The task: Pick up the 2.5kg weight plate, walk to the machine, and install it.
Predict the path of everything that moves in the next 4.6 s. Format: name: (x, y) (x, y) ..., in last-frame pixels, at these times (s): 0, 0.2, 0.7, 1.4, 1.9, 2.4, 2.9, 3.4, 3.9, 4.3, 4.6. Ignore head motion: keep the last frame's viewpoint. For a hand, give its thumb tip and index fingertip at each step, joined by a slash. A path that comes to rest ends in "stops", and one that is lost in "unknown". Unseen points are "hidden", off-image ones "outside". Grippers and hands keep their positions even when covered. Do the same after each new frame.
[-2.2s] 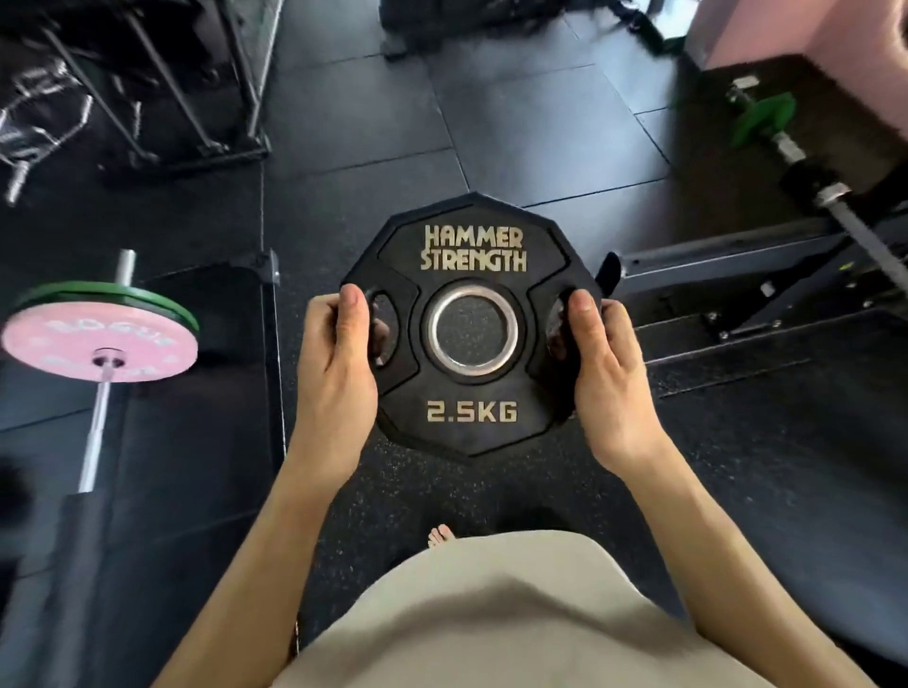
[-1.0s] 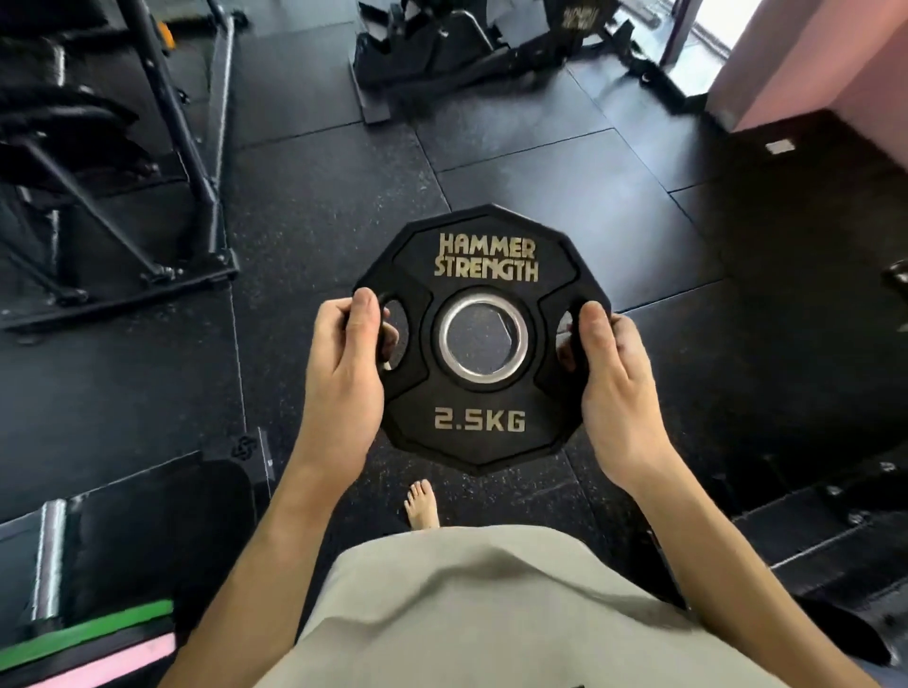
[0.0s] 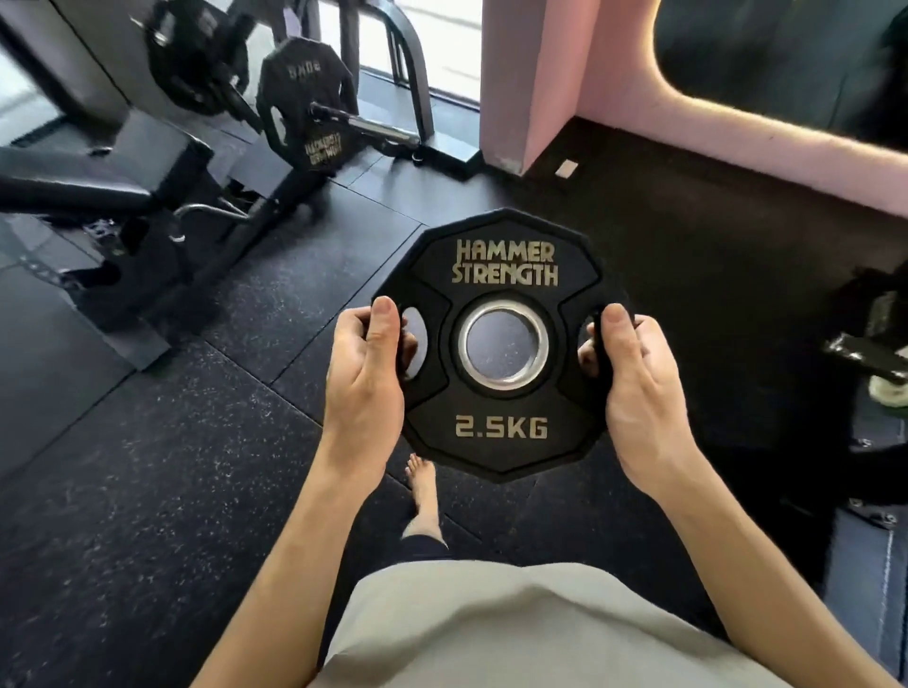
black 2.5kg weight plate: (502, 345) (466, 208) (495, 39) outside outside outside outside outside outside hidden hidden
left hand: (380, 284)/(400, 314) (373, 146)/(389, 182) outside/(447, 21) outside outside outside outside outside outside unknown
right hand: (605, 293)/(586, 325) (552, 168)/(536, 204) (558, 23)/(545, 49) outside outside outside outside outside outside unknown

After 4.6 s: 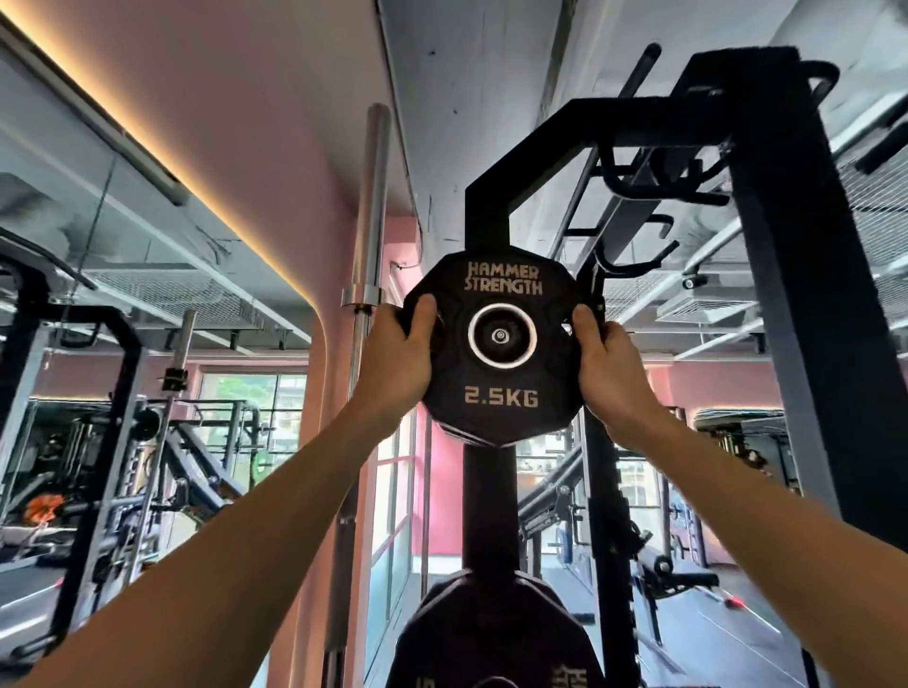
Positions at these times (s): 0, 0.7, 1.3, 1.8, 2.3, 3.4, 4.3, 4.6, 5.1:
black 2.5kg weight plate: (502, 338) (496, 360) (490, 390) (490, 390) hidden hidden hidden hidden hidden
left hand: (427, 290)/(423, 313) (431, 327)/(432, 335) (418, 403)/(420, 400) outside outside unknown
right hand: (579, 300)/(566, 327) (561, 332)/(554, 349) (576, 418)/(570, 422) outside outside unknown

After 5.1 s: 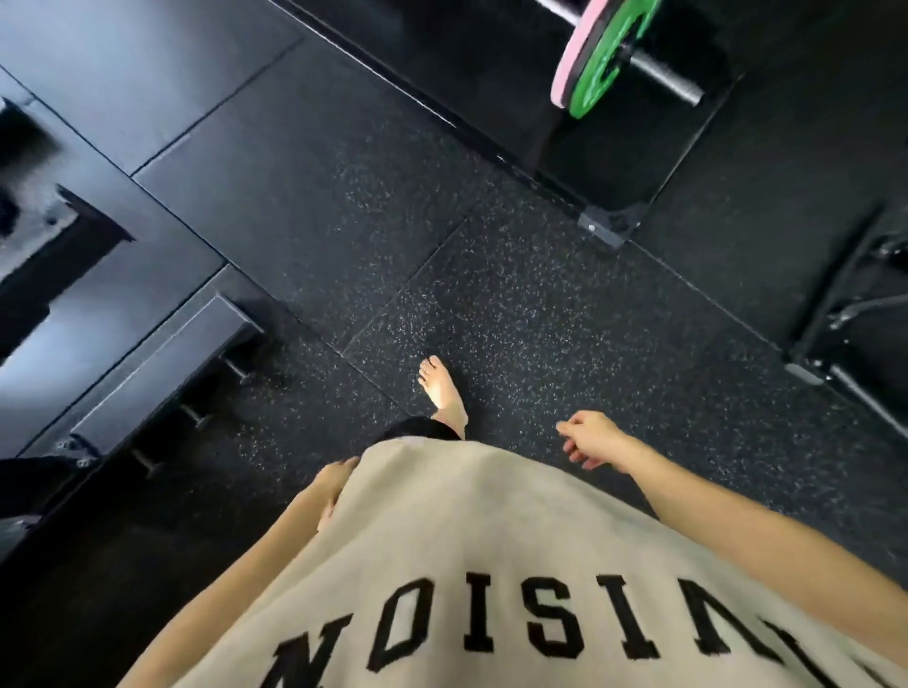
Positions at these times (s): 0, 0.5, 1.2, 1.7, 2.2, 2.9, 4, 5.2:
left hand: (357, 461)/(355, 454) (265, 205)/(271, 222) (113, 105)/(129, 125) outside outside outside outside outside
right hand: (558, 423)/(562, 436) (431, 160)/(436, 168) outside outside outside outside outside/(9, 192) outside

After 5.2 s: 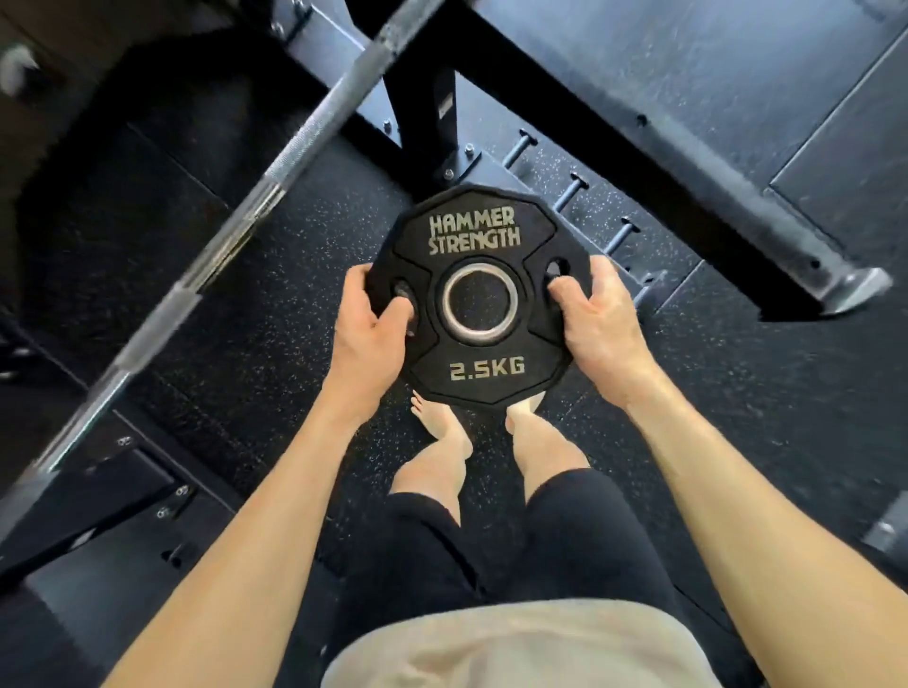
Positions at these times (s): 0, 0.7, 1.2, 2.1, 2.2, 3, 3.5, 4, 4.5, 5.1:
black 2.5kg weight plate: (480, 301) outside hidden hidden hidden outside outside outside outside outside
left hand: (397, 303)/(394, 282) outside unknown
right hand: (555, 276)/(553, 282) (278, 337)/(334, 429) unknown

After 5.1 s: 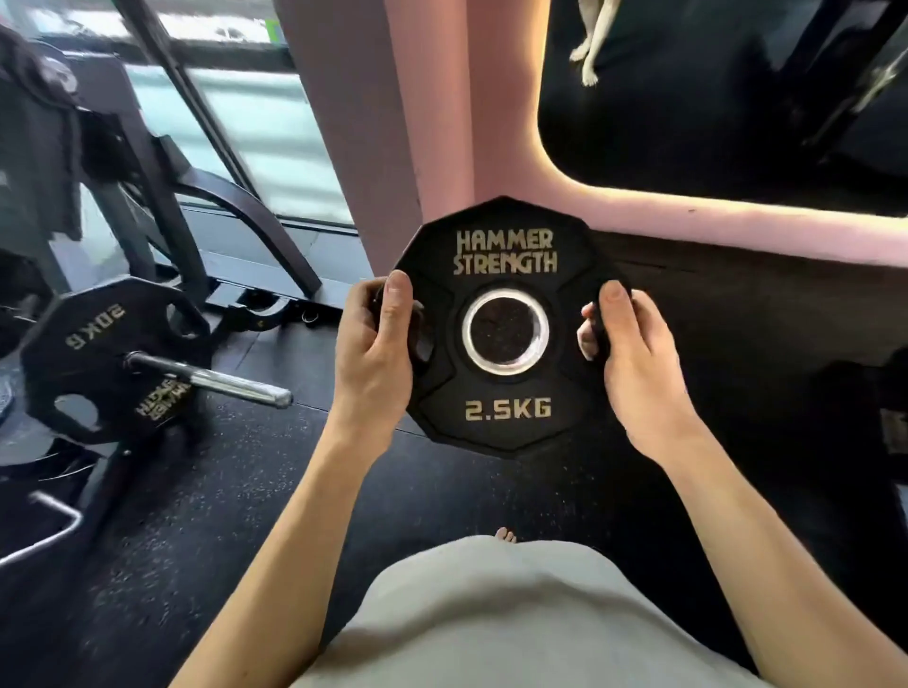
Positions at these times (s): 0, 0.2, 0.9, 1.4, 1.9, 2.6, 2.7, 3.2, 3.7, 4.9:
black 2.5kg weight plate: (505, 331) (521, 233) (686, 32) outside outside hidden hidden hidden hidden hidden
left hand: (398, 266)/(415, 294) (435, 175)/(446, 201) outside/(654, 1) outside outside unknown
right hand: (607, 277)/(586, 311) (609, 193)/(589, 223) (766, 5)/(739, 66) outside outside unknown

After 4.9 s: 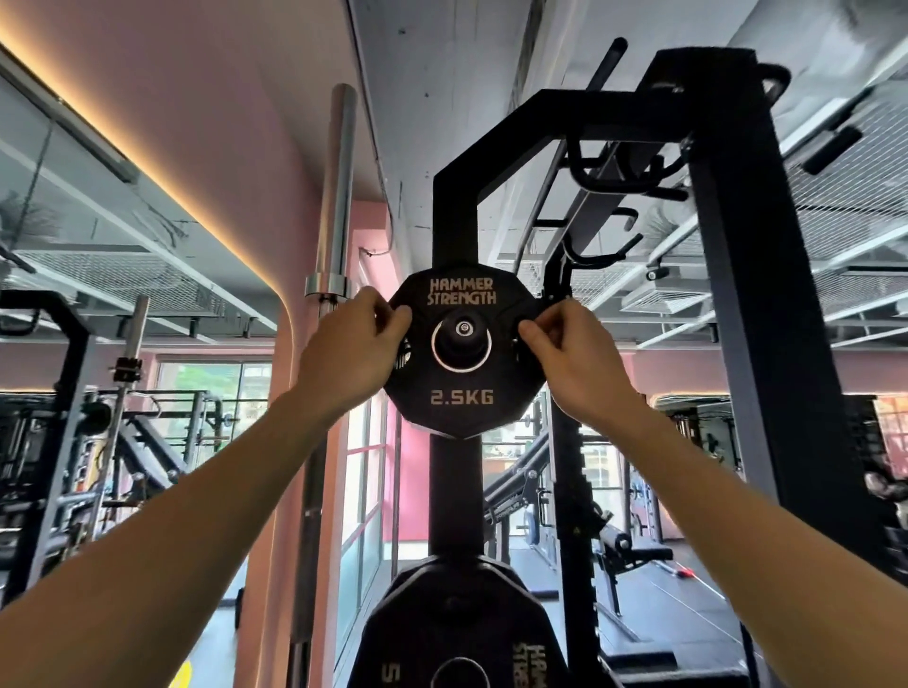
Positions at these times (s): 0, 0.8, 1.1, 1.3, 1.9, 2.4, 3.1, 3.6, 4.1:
black 5kg weight plate: (461, 647) (461, 647) (461, 647) (460, 674) (460, 669) (460, 682) hidden hidden hidden
left hand: (407, 301)/(390, 323) (428, 367)/(414, 353) (427, 503)/(407, 513) (426, 631)/(401, 640) (413, 663)/(403, 666) outside outside outside outside
right hand: (524, 321)/(536, 330) (492, 368)/(506, 373) (504, 524)/(519, 538) (504, 651)/(520, 667) (494, 659)/(502, 678) outside outside outside outside

